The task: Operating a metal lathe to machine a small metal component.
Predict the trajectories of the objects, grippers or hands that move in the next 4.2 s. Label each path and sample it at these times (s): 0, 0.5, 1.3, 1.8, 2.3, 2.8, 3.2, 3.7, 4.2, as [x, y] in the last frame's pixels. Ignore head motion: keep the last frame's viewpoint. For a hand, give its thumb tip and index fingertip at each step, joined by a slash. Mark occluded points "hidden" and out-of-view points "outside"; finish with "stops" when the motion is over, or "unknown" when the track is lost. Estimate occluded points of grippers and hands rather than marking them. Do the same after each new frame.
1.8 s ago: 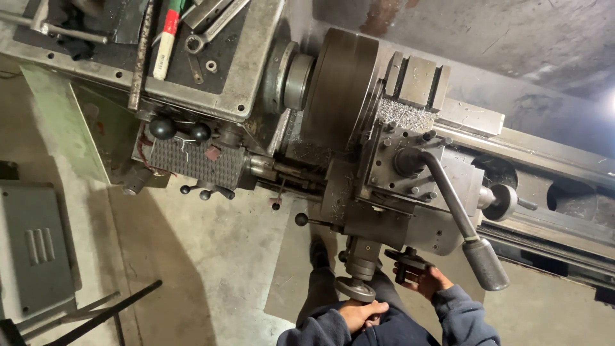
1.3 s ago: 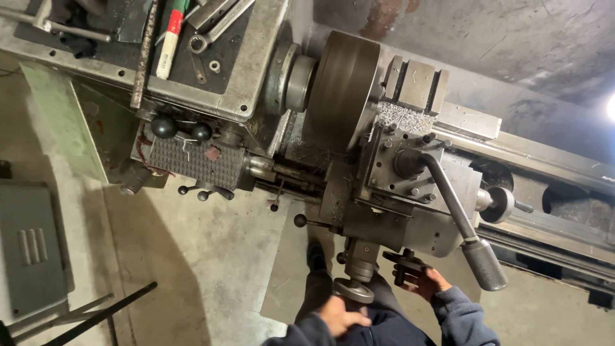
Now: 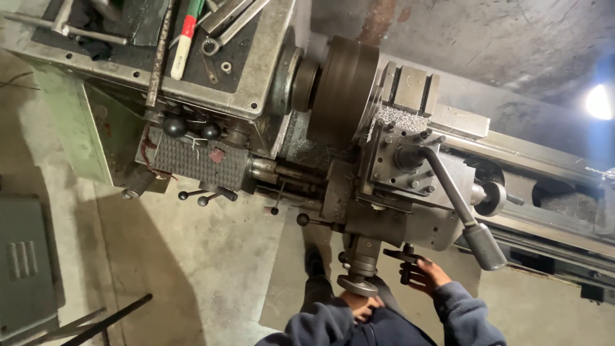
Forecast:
left hand: [379, 304]/[383, 306] [371, 310]/[376, 312] [383, 304]/[384, 307] [362, 293]/[363, 297] [348, 291]/[348, 290] [354, 301]/[349, 303] [370, 309]/[376, 312] [381, 313]/[388, 315] [356, 297]/[356, 300]

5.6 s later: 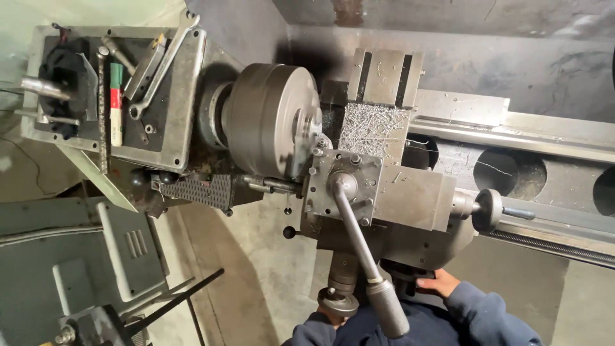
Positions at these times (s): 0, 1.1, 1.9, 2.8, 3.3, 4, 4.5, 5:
left hand: [361, 312]/[365, 314] [327, 300]/[330, 282] [361, 330]/[368, 322] [365, 324]/[366, 329] [364, 312]/[363, 317] [353, 325]/[355, 329] [356, 302]/[358, 308] [358, 329]/[363, 329]
right hand: [419, 281]/[411, 262] [418, 279]/[412, 262] [419, 280]/[414, 263] [422, 281]/[415, 273] [421, 281]/[415, 275] [422, 276]/[421, 274] [420, 276]/[418, 273] [419, 275]/[416, 269]

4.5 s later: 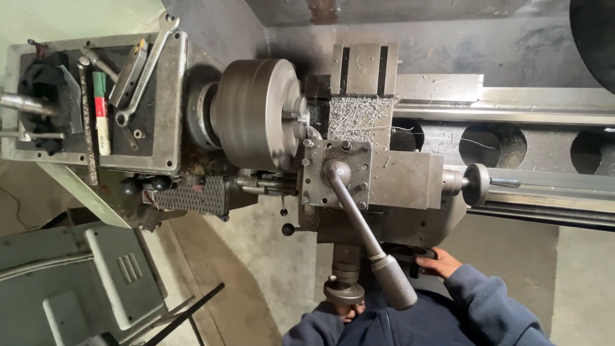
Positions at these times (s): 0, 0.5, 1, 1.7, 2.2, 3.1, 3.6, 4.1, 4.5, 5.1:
silver cross-slide handwheel: [344, 292] [343, 292] [340, 291] [340, 289] [342, 290] [342, 294] [344, 286] [331, 281] [335, 281] [333, 288]
left hand: [358, 292]/[361, 298] [363, 318]/[367, 317] [340, 297]/[342, 301] [335, 297]/[337, 304] [359, 317]/[363, 315] [368, 312]/[373, 312] [335, 303]/[321, 274] [347, 285]/[350, 287] [353, 288]/[350, 286] [323, 287]/[318, 280]
right hand: [417, 259]/[416, 256] [416, 257]/[413, 252] [415, 259]/[412, 255] [414, 259]/[411, 253] [416, 259]/[414, 253] [415, 263]/[413, 255] [395, 285]/[387, 279] [314, 293]/[306, 286] [308, 285]/[302, 281] [315, 300]/[304, 289]

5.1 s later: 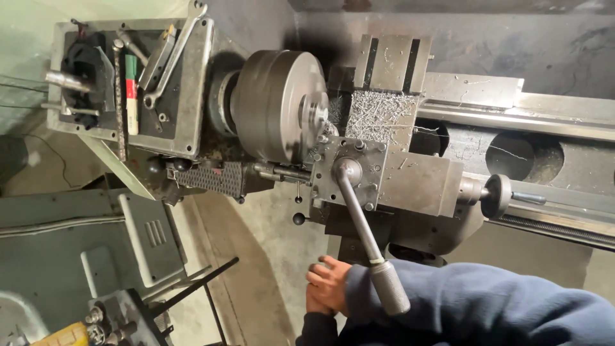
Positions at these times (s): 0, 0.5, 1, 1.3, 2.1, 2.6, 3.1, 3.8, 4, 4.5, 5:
dark carriage handwheel: [415, 256] [415, 256] [423, 264] [422, 266] [424, 261] [424, 262] [423, 262] [422, 264] [424, 265] [418, 266] [419, 268]
left hand: [334, 284]/[329, 276] [350, 297]/[361, 304] [325, 292]/[337, 304] [355, 288]/[351, 284] [379, 308]/[372, 305] [354, 299]/[352, 301] [379, 318]/[369, 315] [368, 323]/[360, 322] [384, 316]/[376, 315] [345, 315]/[342, 316] [378, 312]/[373, 313]
right hand: [324, 299]/[314, 287] [427, 301]/[425, 290] [439, 276]/[445, 248] [430, 276]/[427, 258] [428, 269]/[433, 251] [427, 270]/[433, 250] [426, 271]/[430, 251] [426, 272]/[432, 252] [433, 273]/[432, 253] [428, 274]/[425, 260] [427, 276]/[424, 260]

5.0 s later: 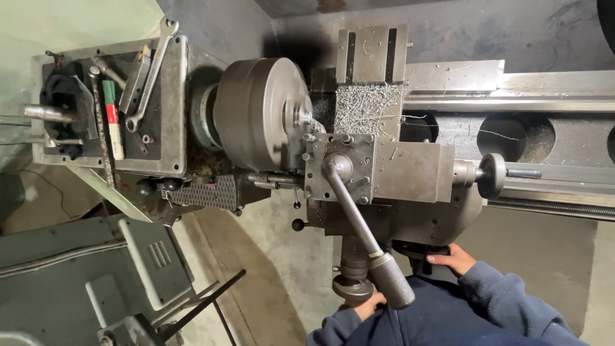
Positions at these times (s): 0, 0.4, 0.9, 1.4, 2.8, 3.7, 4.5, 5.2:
silver cross-slide handwheel: [353, 287] [354, 287] [353, 285] [349, 279] [352, 279] [370, 287] [365, 283] [362, 279]
left hand: [385, 298]/[380, 300] [377, 311]/[372, 308] [364, 288]/[363, 287] [376, 301]/[371, 284] [372, 280]/[372, 280] [376, 294]/[373, 289] [374, 308]/[372, 306] [389, 293]/[384, 297]
right hand: [430, 257]/[426, 242] [427, 256]/[426, 242] [431, 263]/[443, 238] [360, 303]/[348, 296] [449, 273]/[451, 257] [455, 256]/[439, 238] [469, 261]/[472, 254] [437, 275]/[433, 255]

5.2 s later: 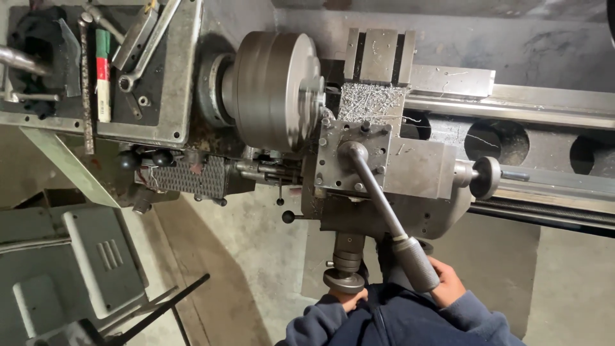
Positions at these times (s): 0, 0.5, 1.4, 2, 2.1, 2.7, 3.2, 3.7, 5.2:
silver cross-slide handwheel: [343, 281] [338, 277] [341, 279] [336, 283] [334, 285] [347, 281] [343, 285] [346, 284] [355, 284]
left hand: [369, 294]/[363, 299] [341, 280]/[340, 273] [361, 306]/[356, 309] [360, 297]/[356, 300] [354, 292]/[351, 296] [350, 304]/[344, 306] [376, 309]/[370, 313] [348, 307]/[345, 307] [363, 300]/[362, 289]
right hand: [416, 275]/[412, 257] [409, 278]/[405, 271] [406, 285]/[399, 280] [409, 280]/[402, 276] [413, 278]/[407, 275] [441, 268]/[435, 264] [433, 262]/[441, 243] [427, 261]/[426, 239] [441, 254]/[423, 241]

